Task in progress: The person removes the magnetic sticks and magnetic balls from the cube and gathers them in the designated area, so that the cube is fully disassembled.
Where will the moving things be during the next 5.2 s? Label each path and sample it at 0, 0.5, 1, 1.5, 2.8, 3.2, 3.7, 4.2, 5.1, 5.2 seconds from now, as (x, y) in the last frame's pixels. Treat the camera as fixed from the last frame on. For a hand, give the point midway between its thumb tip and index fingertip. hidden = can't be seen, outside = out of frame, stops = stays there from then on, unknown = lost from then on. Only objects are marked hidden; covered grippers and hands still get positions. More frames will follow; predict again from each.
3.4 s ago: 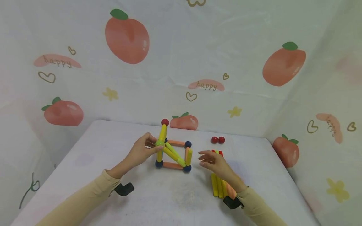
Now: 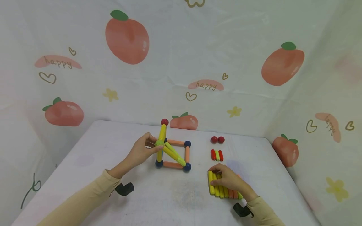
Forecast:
green magnetic ball: (159, 144) (159, 144) (159, 145) (160, 145) (186, 154) (187, 154) (187, 154) (188, 153) stops
long yellow magnetic stick: (162, 132) (162, 132) (162, 132) (162, 132) (169, 151) (171, 150) stops
long yellow magnetic stick: (159, 156) (159, 156) (159, 156) (159, 156) (184, 164) (184, 164) (184, 164) (186, 163) stops
red magnetic ball: (165, 122) (165, 122) (165, 122) (165, 122) (153, 147) (154, 146) stops
left hand: (158, 146) (158, 146) (157, 125) (164, 121) (156, 149) (157, 149) stops
right hand: (208, 179) (208, 177) (173, 150) (156, 148) (181, 158) (183, 156) (183, 156) (184, 154) (186, 150) (186, 150)

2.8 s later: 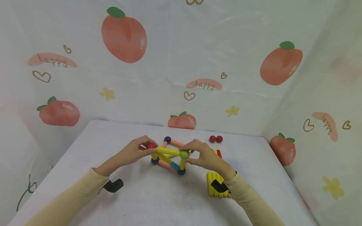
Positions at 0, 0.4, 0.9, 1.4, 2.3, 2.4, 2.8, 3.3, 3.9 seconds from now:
green magnetic ball: (184, 154) (185, 154) (186, 154) (186, 153) (187, 151) (187, 151) (188, 150) (188, 151) (194, 147)
right hand: (180, 158) (181, 156) (182, 156) (183, 154) (185, 150) (185, 150) (182, 150) (181, 153) (188, 147)

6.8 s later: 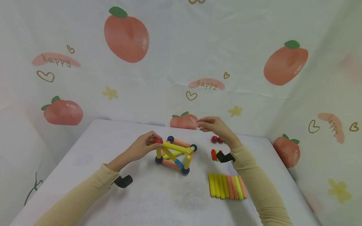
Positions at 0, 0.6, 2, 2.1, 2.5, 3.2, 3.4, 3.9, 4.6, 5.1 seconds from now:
long yellow magnetic stick: (175, 148) (175, 148) (206, 173) (206, 175) (207, 180) (208, 183) stops
long yellow magnetic stick: (189, 151) (189, 151) (189, 151) (189, 151) (189, 151) (189, 151) (189, 151) (189, 151) (192, 143) (195, 142)
right hand: (197, 124) (164, 145) (203, 166) (203, 167) (203, 171) (204, 175) (203, 164) (186, 152) (188, 146) (191, 144)

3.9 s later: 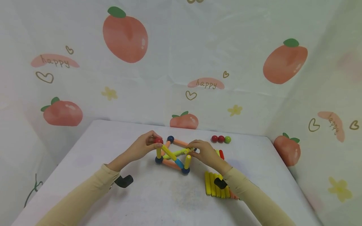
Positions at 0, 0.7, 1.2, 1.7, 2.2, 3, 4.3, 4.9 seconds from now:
long yellow magnetic stick: (189, 151) (192, 143) (195, 141) (203, 160) (202, 172) (203, 179) (203, 183) (203, 183)
short light green magnetic stick: (192, 149) (192, 149) (192, 149) (192, 149) (192, 149) (192, 149) (192, 148) (197, 143)
right hand: (186, 152) (188, 146) (191, 144) (200, 156) (199, 166) (199, 173) (189, 150) (195, 142)

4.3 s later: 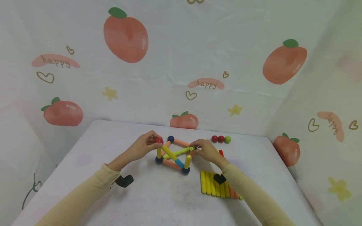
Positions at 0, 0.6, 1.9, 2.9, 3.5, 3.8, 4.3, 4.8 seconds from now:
short light green magnetic stick: (192, 148) (197, 143) (226, 155) stops
right hand: (189, 150) (196, 142) (224, 152) (222, 152) (224, 149) (204, 149) (184, 163) (185, 162)

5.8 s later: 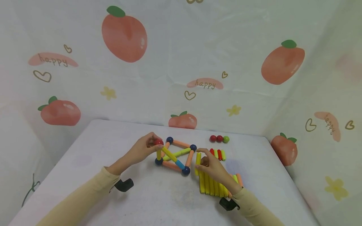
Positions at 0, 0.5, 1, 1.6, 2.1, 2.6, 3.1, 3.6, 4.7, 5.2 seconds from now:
long yellow magnetic stick: (198, 164) (198, 172) (197, 177) (198, 181) stops
red magnetic ball: (159, 143) (160, 145) (161, 145) (160, 144) (160, 147) (160, 147) (170, 128) (226, 118) (234, 140) (233, 140)
right hand: (194, 160) (193, 168) (192, 172) (193, 176) (180, 152) (155, 148) (167, 127) (224, 117) (235, 139) (234, 139)

